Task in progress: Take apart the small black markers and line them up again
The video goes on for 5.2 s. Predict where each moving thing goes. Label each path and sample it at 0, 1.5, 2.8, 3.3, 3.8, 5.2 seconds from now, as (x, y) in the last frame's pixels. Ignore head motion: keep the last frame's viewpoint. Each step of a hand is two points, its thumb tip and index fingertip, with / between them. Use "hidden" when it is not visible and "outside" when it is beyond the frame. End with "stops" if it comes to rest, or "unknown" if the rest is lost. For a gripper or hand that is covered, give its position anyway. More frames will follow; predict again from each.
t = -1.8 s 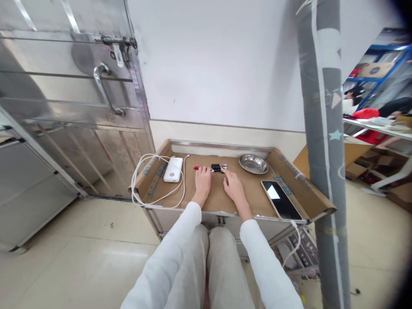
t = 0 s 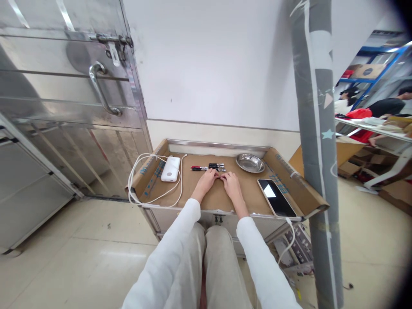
small black marker: (218, 173) (218, 173) (208, 170) (200, 172) stops
left hand: (217, 176)/(219, 175) (217, 176)/(221, 171) (209, 171)/(208, 169) (201, 173)/(203, 171) (213, 174)/(216, 172) (216, 175)/(221, 173)
right hand: (223, 177)/(221, 178) (223, 176)/(220, 176) (222, 178)/(220, 165) (221, 175)/(219, 169) (224, 175)/(221, 170) (226, 177)/(221, 174)

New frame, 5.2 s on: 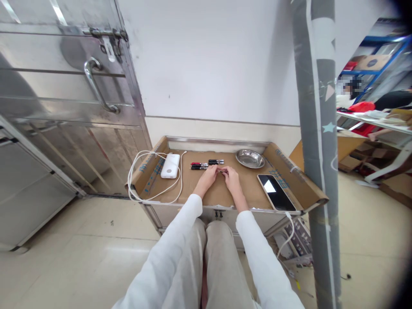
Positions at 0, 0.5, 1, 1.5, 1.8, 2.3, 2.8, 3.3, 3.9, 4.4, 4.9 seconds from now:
small black marker: (216, 163) (216, 163) (216, 164) (220, 179) (217, 170) (214, 170) (201, 171) (198, 171) stops
left hand: (216, 172)/(220, 170) (215, 172)/(220, 170) (217, 172)/(219, 164) (225, 179)/(222, 178) (217, 172)/(214, 171) (216, 171)/(215, 169) (203, 171)/(204, 168) (204, 173)/(203, 169) (212, 170)/(212, 167) (213, 168)/(213, 168) (215, 169)/(215, 169)
right hand: (226, 173)/(221, 171) (223, 173)/(219, 171) (226, 172)/(223, 171) (230, 169)/(226, 168) (227, 171)/(224, 170) (221, 175)/(219, 161) (221, 172)/(217, 163) (219, 169)/(216, 162) (222, 168)/(220, 161) (222, 168)/(220, 168) (221, 169)/(218, 169)

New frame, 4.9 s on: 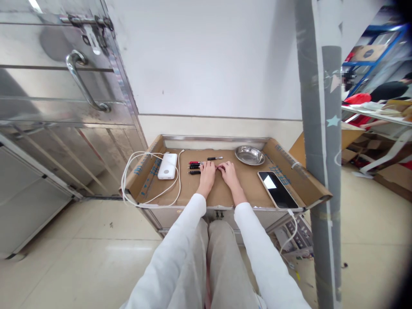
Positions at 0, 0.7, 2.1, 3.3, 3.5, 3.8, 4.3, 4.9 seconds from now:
small black marker: (196, 173) (196, 173) (196, 173) (196, 173) (196, 173) (196, 173) (196, 173) (214, 172)
small black marker: (215, 158) (214, 159) (211, 166) (199, 169) stops
left hand: (215, 167)/(214, 168) (216, 168)/(217, 161) (211, 168)/(211, 166) (206, 170)/(205, 165) (212, 170)/(213, 169) (215, 173)/(217, 173) (215, 172)/(217, 173) (212, 173)/(212, 170)

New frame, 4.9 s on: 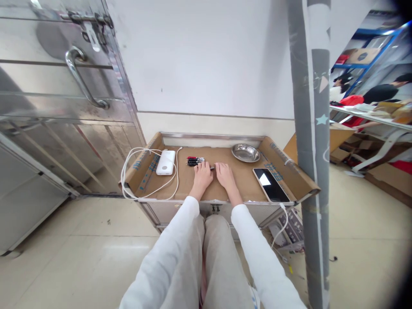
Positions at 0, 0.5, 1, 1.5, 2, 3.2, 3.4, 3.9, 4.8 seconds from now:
small black marker: (211, 168) (215, 161) (215, 159) (208, 159) (215, 164) (216, 163) stops
small black marker: (194, 165) (194, 165) (194, 165) (194, 165) (194, 165) (194, 165) (194, 165) (195, 165) (214, 164)
left hand: (209, 170)/(209, 167) (217, 161)/(215, 157) (212, 160)/(214, 155) (206, 160)/(209, 158) (211, 165)/(215, 163) (212, 165)/(211, 165) (212, 165)/(211, 165) (202, 165)/(202, 163) (214, 165)/(213, 163)
right hand: (217, 166)/(214, 167) (222, 159)/(221, 161) (222, 160)/(221, 160) (220, 161)/(221, 160) (216, 166)/(214, 165) (223, 167)/(219, 167) (223, 167)/(220, 165) (221, 168)/(217, 165) (219, 167)/(214, 163)

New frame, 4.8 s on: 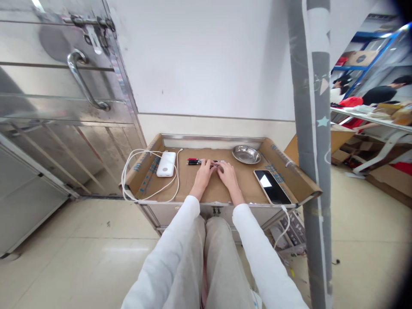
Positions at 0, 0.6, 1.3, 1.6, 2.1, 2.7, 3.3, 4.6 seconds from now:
left hand: (215, 167)/(214, 165) (210, 161)/(209, 157) (217, 171)/(218, 169) (212, 169)/(215, 167) (213, 170)/(216, 168) (214, 169)/(214, 170) (212, 170)/(215, 168) (199, 167)/(199, 165)
right hand: (220, 169)/(214, 165) (218, 170)/(215, 165) (226, 165)/(222, 162) (222, 167)/(217, 163) (221, 169)/(219, 168) (224, 170)/(222, 169) (225, 170)/(221, 169) (221, 171)/(215, 167)

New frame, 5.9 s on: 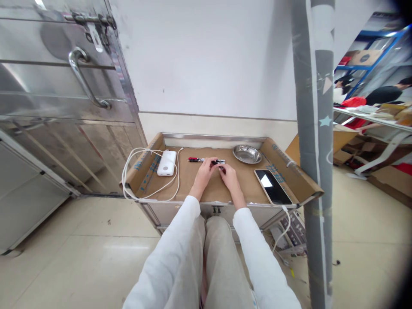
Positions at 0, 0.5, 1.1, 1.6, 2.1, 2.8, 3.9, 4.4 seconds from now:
left hand: (217, 166)/(217, 160) (216, 165)/(218, 158) (214, 163)/(217, 158) (216, 165)/(218, 160) (216, 166)/(218, 158) (213, 163)/(210, 155) (216, 170)/(218, 169) (213, 168)/(216, 167)

